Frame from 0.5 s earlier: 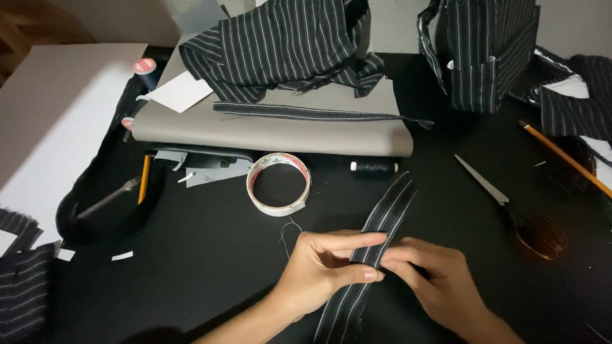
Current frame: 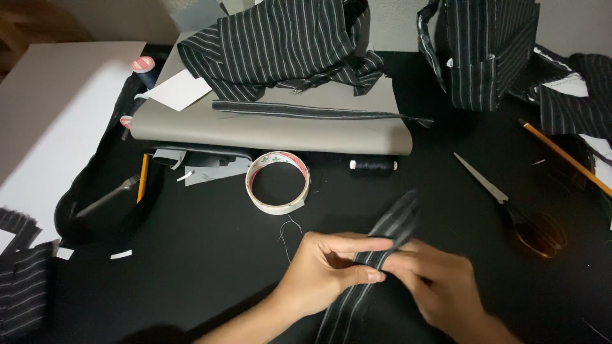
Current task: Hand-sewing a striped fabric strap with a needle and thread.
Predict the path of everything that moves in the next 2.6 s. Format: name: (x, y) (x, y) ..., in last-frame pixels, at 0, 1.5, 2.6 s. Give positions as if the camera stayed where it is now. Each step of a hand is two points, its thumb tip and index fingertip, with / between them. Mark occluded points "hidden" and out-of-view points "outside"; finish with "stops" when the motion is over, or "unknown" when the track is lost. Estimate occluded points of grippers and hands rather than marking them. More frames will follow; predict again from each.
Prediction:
dark striped fabric strap: (367, 264) (369, 252) (381, 263)
left hand: (382, 276)/(389, 242) (380, 267)/(388, 233) (391, 287)/(401, 263)
right hand: (390, 265)/(380, 262) (571, 247)/(542, 242) (424, 222)/(415, 233)

